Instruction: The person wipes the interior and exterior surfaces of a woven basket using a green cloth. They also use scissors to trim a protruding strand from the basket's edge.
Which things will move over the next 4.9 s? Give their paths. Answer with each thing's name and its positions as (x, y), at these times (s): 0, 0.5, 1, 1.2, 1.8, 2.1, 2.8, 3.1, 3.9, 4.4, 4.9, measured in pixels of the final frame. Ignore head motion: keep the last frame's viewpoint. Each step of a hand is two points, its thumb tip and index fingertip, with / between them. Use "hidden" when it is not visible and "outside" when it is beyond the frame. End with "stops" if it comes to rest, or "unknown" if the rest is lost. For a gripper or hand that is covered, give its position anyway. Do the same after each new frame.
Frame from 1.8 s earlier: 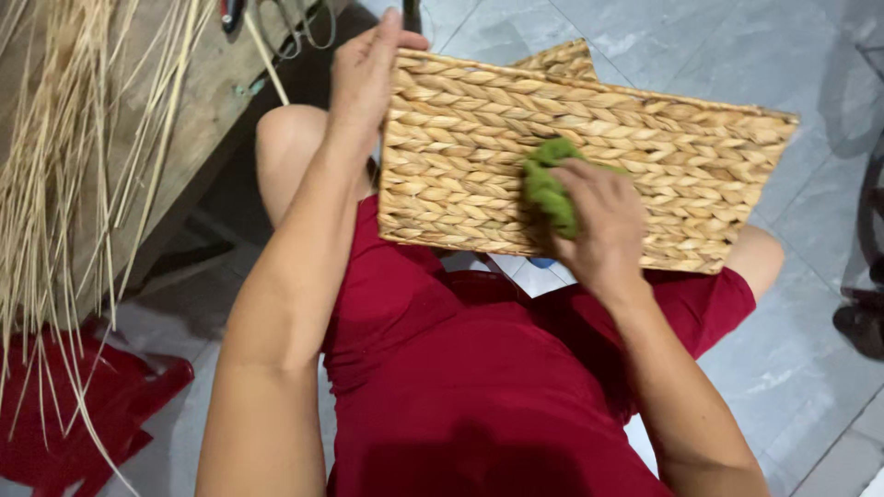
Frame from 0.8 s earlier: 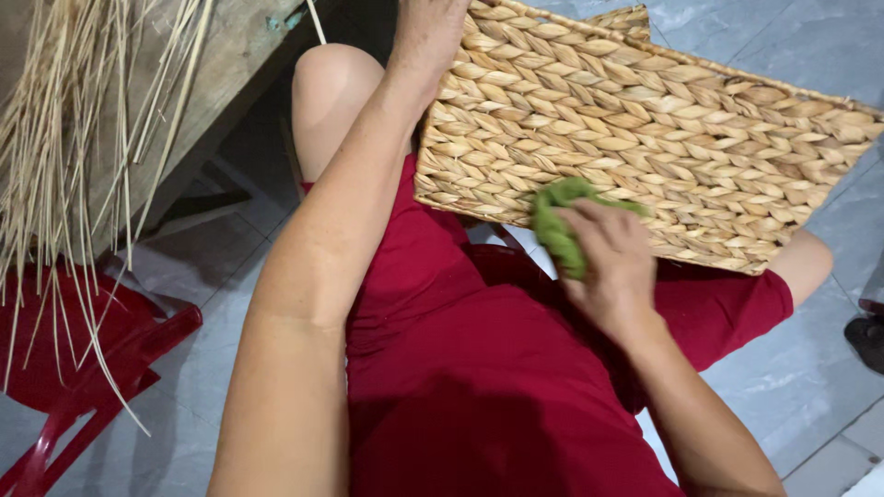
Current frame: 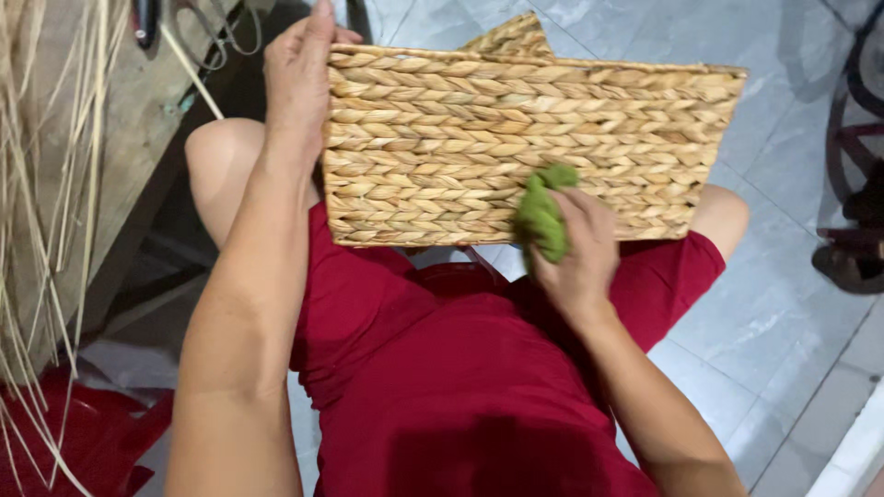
green cloth: (544, 211) (594, 149) (511, 123) (613, 131) (602, 149) (575, 185) (549, 197) (658, 184) (658, 116) (475, 103) (450, 108)
left hand: (322, 10)/(350, 45) (318, 5)/(348, 41) (307, 7)/(339, 48) (314, 9)/(343, 49) (318, 4)/(346, 40) (318, 10)/(344, 42) outside/(343, 32) outside/(341, 30) outside/(335, 33) outside/(342, 44) outside/(349, 48)
right hand: (531, 241)/(551, 194) (588, 155)/(609, 114) (506, 156)/(520, 98) (605, 142)/(635, 95) (592, 177)/(615, 125) (569, 212)/(578, 175) (546, 232)/(565, 183) (649, 189)/(687, 152) (648, 130)/(684, 80) (482, 147)/(478, 80) (472, 157)/(453, 92)

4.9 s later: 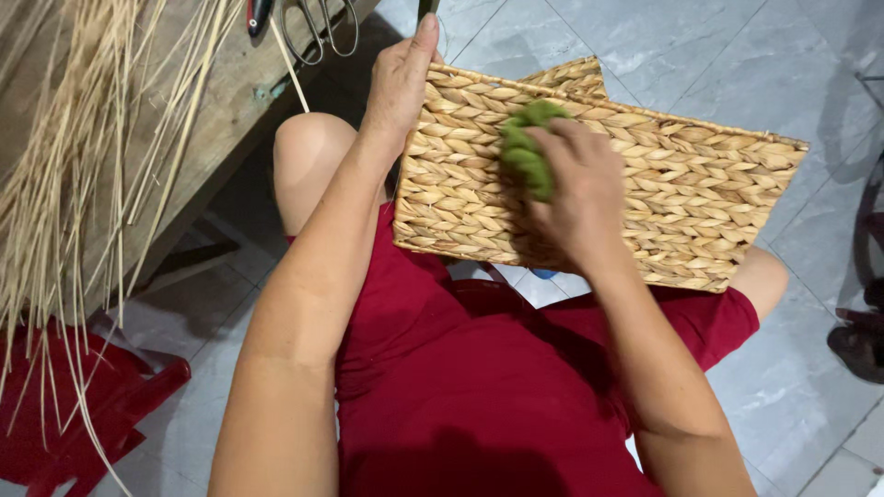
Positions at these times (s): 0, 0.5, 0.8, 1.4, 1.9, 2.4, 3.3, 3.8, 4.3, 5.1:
woven rectangular basket: (587, 182) (593, 178) (590, 176) (582, 185) (596, 179) (724, 190) (612, 206) (622, 188) (621, 183) (624, 190)
green cloth: (528, 146) (434, 205) (550, 222) (659, 254) (782, 285) (861, 291) (699, 339) (542, 225) (592, 183) (503, 235)
left hand: (428, 23)/(436, 73) (435, 20)/(449, 68) (439, 23)/(446, 62) (657, 91)/(635, 94) (728, 118)/(665, 145) (608, 48)/(544, 81) (450, 59)/(450, 109) (453, 59)/(465, 102) (459, 60)/(456, 109) (446, 50)/(452, 108)
right hand: (537, 194)/(535, 132) (448, 253)/(429, 197) (553, 261)/(553, 208) (652, 260)/(683, 237) (789, 301)/(828, 278) outside (703, 334)/(733, 299) (524, 250)/(569, 197) (578, 209)/(600, 145) (492, 289)/(473, 224)

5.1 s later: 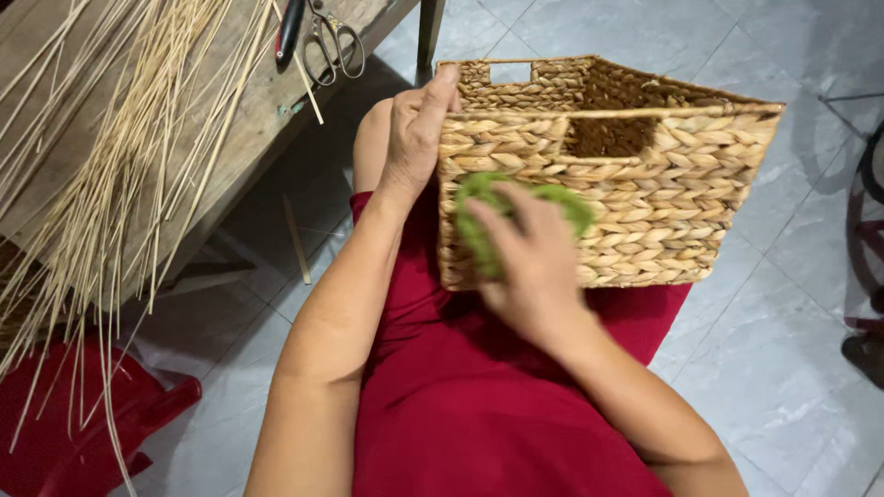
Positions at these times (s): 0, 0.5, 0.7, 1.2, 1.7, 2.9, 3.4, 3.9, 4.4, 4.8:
woven rectangular basket: (597, 179) (599, 186) (613, 193) (586, 200) (573, 189) (579, 180) (566, 181) (569, 175) (565, 171) (564, 169)
green cloth: (500, 218) (634, 215) (732, 219) (744, 167) (711, 168) (670, 204) (543, 198) (548, 234) (687, 242) (617, 238)
left hand: (446, 76)/(451, 124) (471, 71)/(478, 112) (540, 86)/(538, 80) (635, 126)/(617, 139) (627, 119)/(616, 141) (635, 116)/(602, 154) (624, 111)/(594, 139) (602, 116)/(554, 139) (602, 111)/(551, 138) (600, 109)/(556, 135)
right hand: (493, 270)/(474, 206) (617, 248)/(631, 195) (715, 232)/(769, 187) (700, 195)/(760, 146) (682, 204)/(727, 153) (646, 234)/(674, 185) (520, 243)/(525, 188) (535, 281)/(536, 228) (668, 252)/(696, 218) (597, 273)/(612, 222)

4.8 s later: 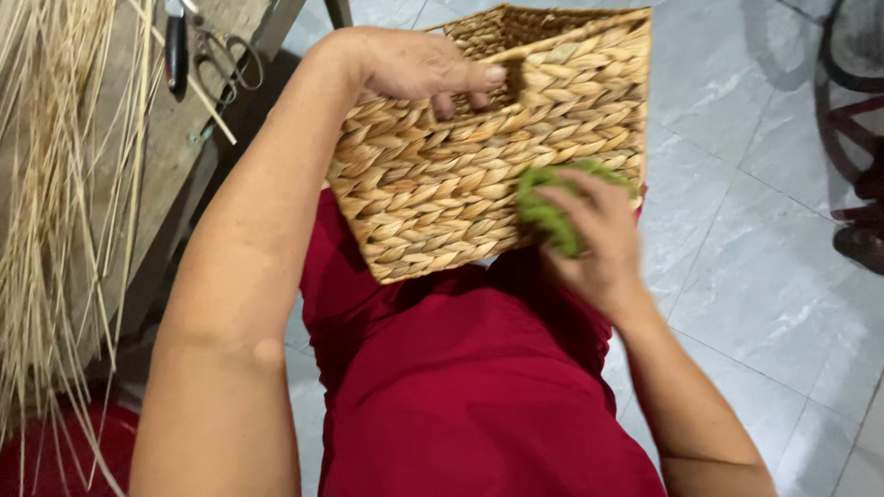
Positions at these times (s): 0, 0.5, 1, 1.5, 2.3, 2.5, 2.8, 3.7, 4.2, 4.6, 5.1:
green cloth: (558, 203) (473, 236) (469, 238) (385, 262) (621, 229) (551, 243) (509, 238) (585, 161) (585, 82) (601, 105) (528, 134)
left hand: (501, 77)/(479, 111) (507, 78)/(487, 112) (505, 80)/(488, 109) (508, 80)/(492, 109) (502, 76)/(485, 109) (497, 76)/(483, 108) (501, 81)/(487, 109) (500, 75)/(492, 111) (500, 59)/(490, 106) (492, 57)/(490, 108) (314, 74)/(361, 90)
right hand: (550, 242)/(546, 189) (472, 274)/(447, 236) (476, 286)/(440, 245) (378, 310)/(343, 289) (619, 257)/(616, 208) (545, 290)/(541, 232) (504, 273)/(491, 242) (575, 192)/(577, 147) (553, 149)/(565, 84) (602, 129)/(612, 62) (517, 175)/(514, 120)

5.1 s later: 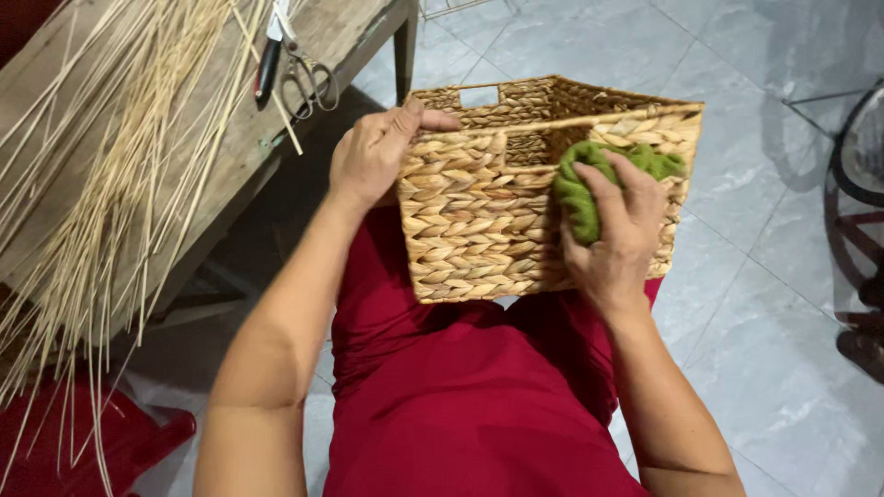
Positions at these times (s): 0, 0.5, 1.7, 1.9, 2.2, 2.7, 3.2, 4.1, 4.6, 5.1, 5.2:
woven rectangular basket: (544, 193) (538, 194) (534, 199) (535, 200) (539, 194) (537, 192) (514, 182) (551, 179) (515, 198) (522, 183) (525, 185)
green cloth: (591, 182) (421, 188) (507, 264) (430, 283) (501, 274) (620, 254) (675, 279) (721, 262) (659, 294) (530, 184) (470, 156)
left hand: (414, 102)/(441, 122) (407, 105)/(413, 147) (400, 99)/(416, 137) (399, 97)/(417, 134) (398, 101)/(417, 138) (503, 91)/(507, 69) (666, 89)/(642, 112) (405, 27)/(403, 81) (405, 76)/(403, 119) (374, 69)/(414, 114) (373, 69)/(413, 117)
right hand: (572, 217)/(584, 168) (423, 231)/(404, 193) (503, 302)/(481, 265) (416, 326)/(396, 296) (504, 321)/(480, 283) (593, 285)/(607, 242) (693, 291)/(711, 248) (750, 246)/(735, 226) (671, 271)/(665, 261) (524, 186)/(541, 155) (463, 169)/(477, 128)

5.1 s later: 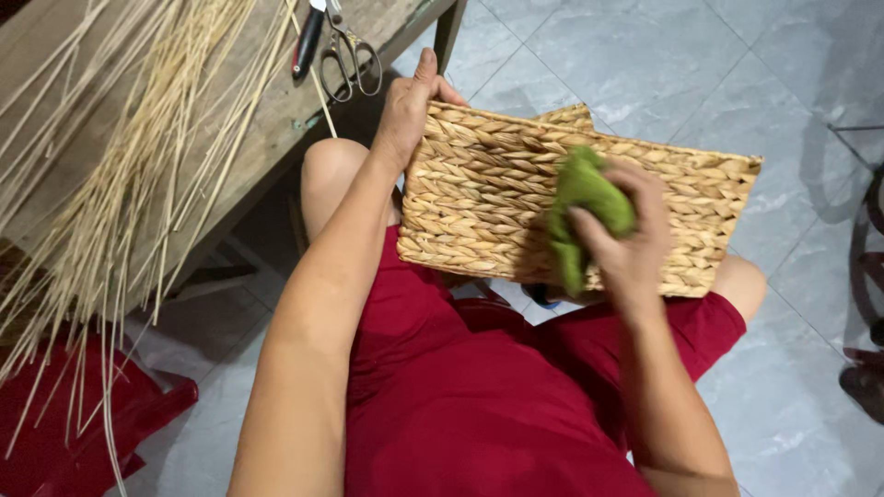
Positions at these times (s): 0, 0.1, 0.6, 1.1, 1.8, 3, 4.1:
green cloth: (586, 213) (524, 174) (534, 169) (472, 156) (450, 181) (505, 239) (615, 177)
left hand: (427, 55)/(460, 108) (425, 55)/(460, 111) (441, 66)/(463, 119) (432, 52)/(462, 116) (449, 57)/(467, 112) (446, 66)/(461, 114) (548, 129)/(518, 132)
right hand: (577, 212)/(605, 182) (513, 186)/(539, 146) (528, 194)/(529, 149) (461, 201)/(452, 149) (446, 240)/(437, 183) (493, 285)/(482, 240) (585, 208)/(607, 170)

